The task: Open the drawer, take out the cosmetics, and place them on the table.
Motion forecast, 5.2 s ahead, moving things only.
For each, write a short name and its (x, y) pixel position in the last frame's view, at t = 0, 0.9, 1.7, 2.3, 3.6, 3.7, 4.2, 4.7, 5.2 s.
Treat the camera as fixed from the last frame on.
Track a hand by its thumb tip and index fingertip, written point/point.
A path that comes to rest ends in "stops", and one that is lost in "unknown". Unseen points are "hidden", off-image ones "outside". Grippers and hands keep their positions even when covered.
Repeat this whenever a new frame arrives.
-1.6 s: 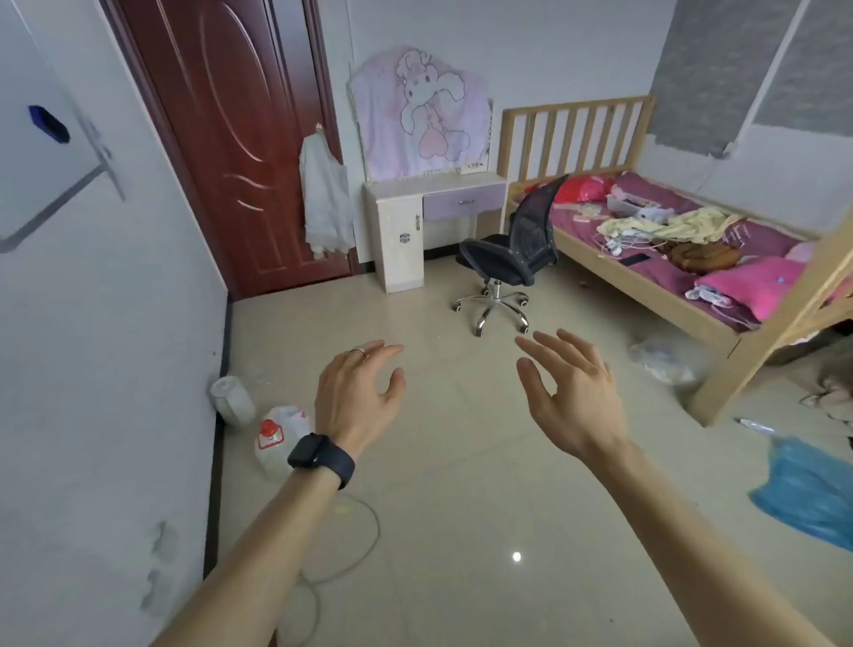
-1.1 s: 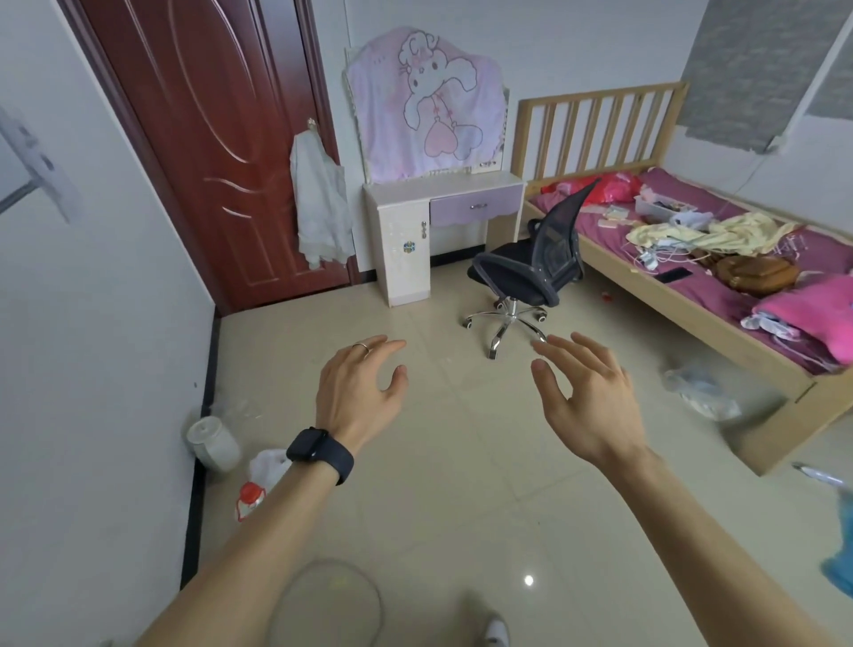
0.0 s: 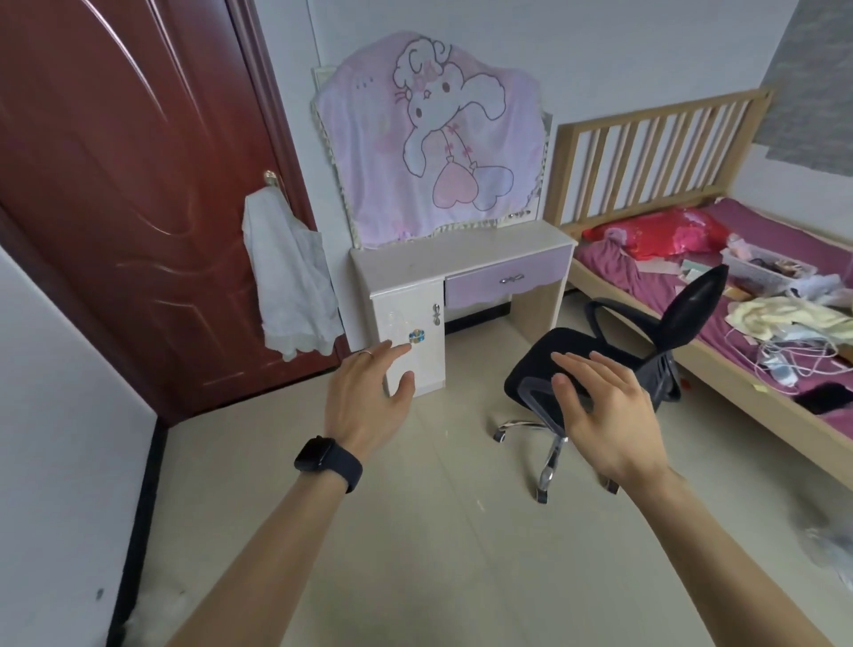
left hand: (405, 375)/(405, 349) (424, 238)/(424, 229) (476, 220)/(480, 217) (496, 248)/(491, 243) (499, 270)/(490, 258) (499, 271)/(491, 259) (497, 273)/(492, 271) stops
right hand: (564, 381)/(558, 358) (490, 229)/(489, 226) (511, 233)/(513, 236) (515, 270)/(520, 278) (514, 281)/(513, 281) (515, 282)/(513, 281) (516, 283)/(516, 282) (520, 286)/(519, 285) (520, 254)/(518, 250)

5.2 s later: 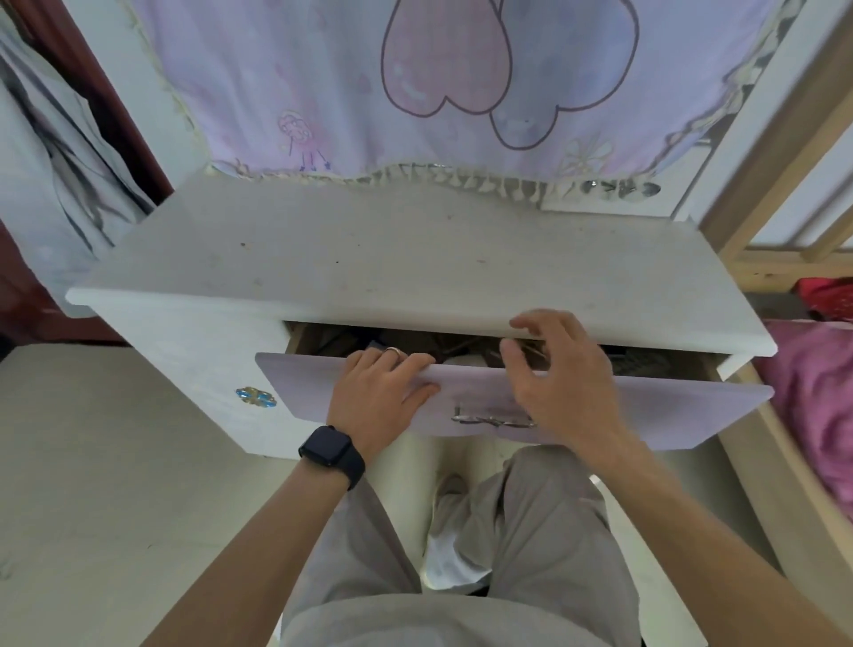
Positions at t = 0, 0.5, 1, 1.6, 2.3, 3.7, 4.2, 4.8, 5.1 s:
lilac-fronted drawer: (507, 394) (514, 391) (520, 447) (522, 460) (514, 444) (516, 434) (517, 442) (506, 429) (506, 429)
left hand: (430, 384)/(424, 363) (464, 380)/(449, 369) (464, 445)/(451, 430) (461, 467)/(452, 451) (455, 447)/(449, 432) (462, 425)/(454, 408) (462, 446)/(454, 433) (372, 404)/(385, 378) (375, 401)/(383, 388)
right hand: (505, 343)/(512, 322) (464, 330)/(462, 276) (465, 329)/(465, 276) (465, 327)/(467, 276) (464, 328)/(466, 278) (465, 325)/(470, 282) (465, 326)/(470, 282) (423, 406)/(412, 379) (423, 428)/(408, 393)

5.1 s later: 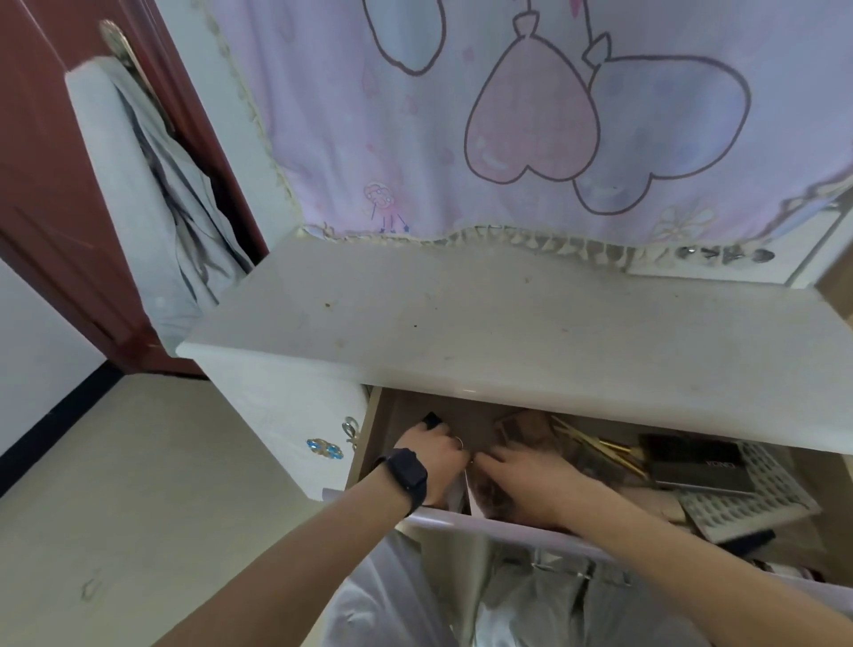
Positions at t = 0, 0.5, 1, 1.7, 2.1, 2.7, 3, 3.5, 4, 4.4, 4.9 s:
clear square compact: (453, 491) (451, 480) (441, 473) (295, 274) (291, 254) (299, 252) (298, 249) stops
white square compact: (482, 491) (512, 475) (525, 434) (366, 270) (321, 248) (322, 242) (327, 245) (334, 244) stops
tall square foundation bottle: (431, 422) (431, 422) (431, 422) (431, 422) (431, 422) (431, 422) (431, 422) (431, 422) (420, 428) (419, 431) (385, 403)
beige foundation bottle with black cap: (412, 470) (412, 470) (412, 470) (412, 470) (412, 470) (412, 470) (412, 470) (412, 470) (412, 470) (430, 455) (422, 472)
left hand: (447, 473)/(455, 458) (445, 478)/(459, 447) (442, 457)/(445, 434) (309, 277)/(297, 257) (298, 254)/(302, 242) (291, 256)/(305, 238) (291, 257)/(302, 236) (374, 315)/(390, 292) (413, 444)/(402, 428) (408, 449)/(400, 425) (376, 431)/(381, 384)
right hand: (497, 508)/(481, 466) (512, 507)/(489, 433) (524, 452)/(499, 404) (359, 292)/(363, 261) (324, 260)/(333, 255) (334, 255)/(338, 252) (335, 255)/(330, 240) (445, 321)/(435, 302) (442, 466)/(453, 439) (416, 475)/(435, 460) (436, 486)/(422, 430)

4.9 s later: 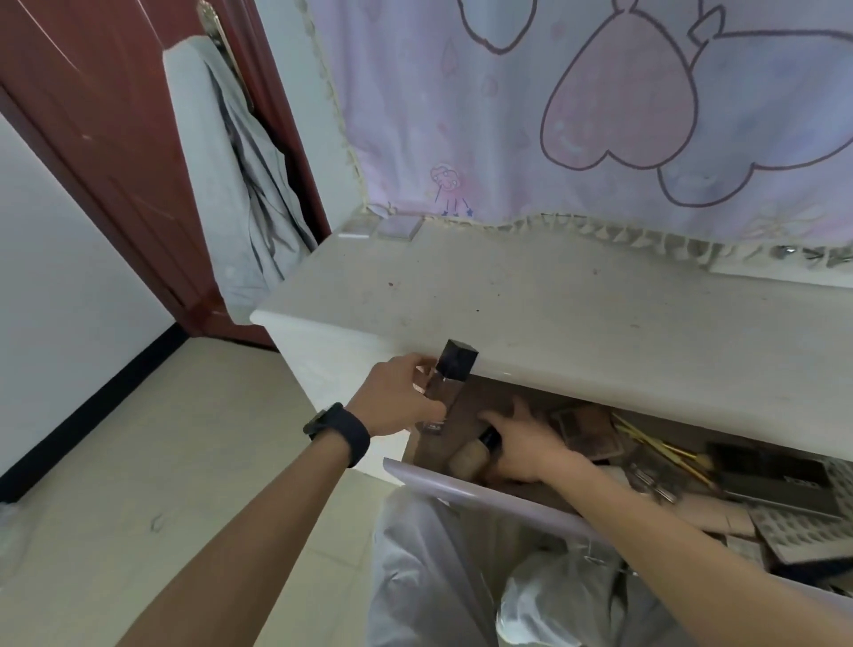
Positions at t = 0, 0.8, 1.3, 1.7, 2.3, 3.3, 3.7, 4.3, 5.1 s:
tall square foundation bottle: (446, 384) (385, 282) (421, 246) (422, 250) (428, 236) (461, 203) (463, 205) (497, 207) (502, 201)
beige foundation bottle with black cap: (473, 455) (479, 370) (481, 309) (482, 263) (484, 253) (488, 238) (489, 237) (514, 236) (493, 232)
left hand: (439, 410)/(444, 365) (392, 304)/(382, 280) (432, 267)/(418, 248) (435, 271)/(404, 254) (430, 256)/(427, 244) (473, 222)/(466, 218) (471, 229)/(464, 224) (504, 227)/(494, 227) (458, 258)/(455, 242)
right hand: (487, 470)/(475, 414) (498, 365)/(471, 339) (491, 261)/(474, 262) (510, 260)/(481, 242) (475, 269)/(484, 265) (483, 253)/(493, 243) (484, 256)/(492, 247) (508, 249)/(516, 252) (488, 247)/(499, 248)

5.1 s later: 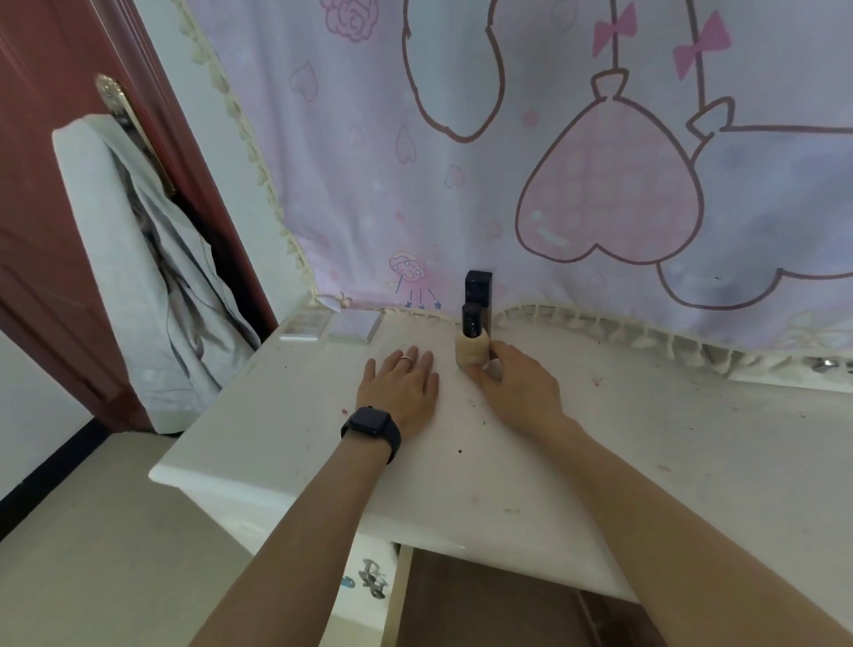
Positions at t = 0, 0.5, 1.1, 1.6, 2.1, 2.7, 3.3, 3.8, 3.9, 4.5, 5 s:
white oval bottle: hidden outside outside outside outside (304, 453) (274, 398) (289, 399) (331, 399) (460, 382) (465, 374)
small pink square compact: hidden outside outside outside outside (496, 492) (398, 345) stops
left hand: (432, 372)/(426, 348) (479, 478)/(483, 452) outside outside outside (335, 455)/(324, 446) (297, 406)/(281, 410) (311, 408)/(293, 401) (349, 415)/(331, 399) (459, 394)/(450, 364) (466, 411)/(438, 373)
right hand: (468, 360)/(480, 355) (601, 519)/(596, 506) outside outside outside (477, 498)/(475, 480) (409, 367)/(404, 351) (412, 407)/(411, 375) (469, 442)/(467, 409) (586, 476)/(590, 435) (583, 473)/(590, 435)

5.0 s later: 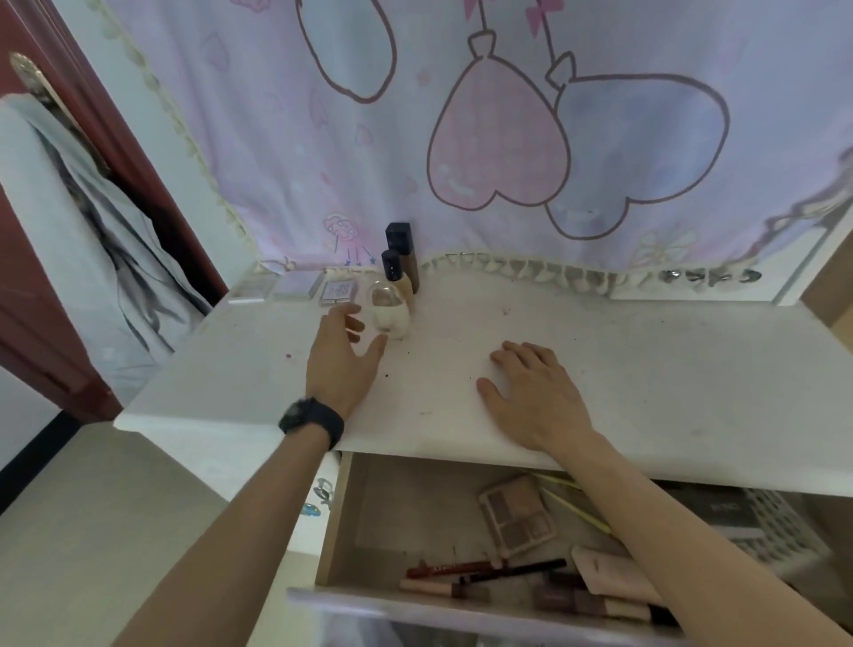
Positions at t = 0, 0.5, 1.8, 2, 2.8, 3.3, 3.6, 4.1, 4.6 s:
brown eyeshadow palette: (517, 515) (527, 506) (551, 464) (498, 444) (220, 371) (215, 330) (217, 321) (216, 322) (207, 334)
black and lilac rectangular palette: (713, 511) (713, 511) (684, 514) (679, 533) (289, 356) (274, 321) (271, 320) (273, 318) (284, 324)
left hand: (385, 337)/(360, 308) (546, 546)/(532, 503) (568, 474)/(545, 433) (498, 443)/(493, 421) (240, 391)/(224, 360) (210, 354)/(223, 322) (228, 335)/(224, 318) (231, 341)/(226, 313) (355, 464)/(364, 452)
right hand: (482, 377)/(494, 350) (539, 407)/(543, 388) (716, 551)/(687, 487) (692, 570)/(676, 504) (287, 370)/(305, 344) (287, 330)/(290, 330) (281, 326)/(286, 329) (288, 328)/(280, 308) (479, 520)/(466, 509)

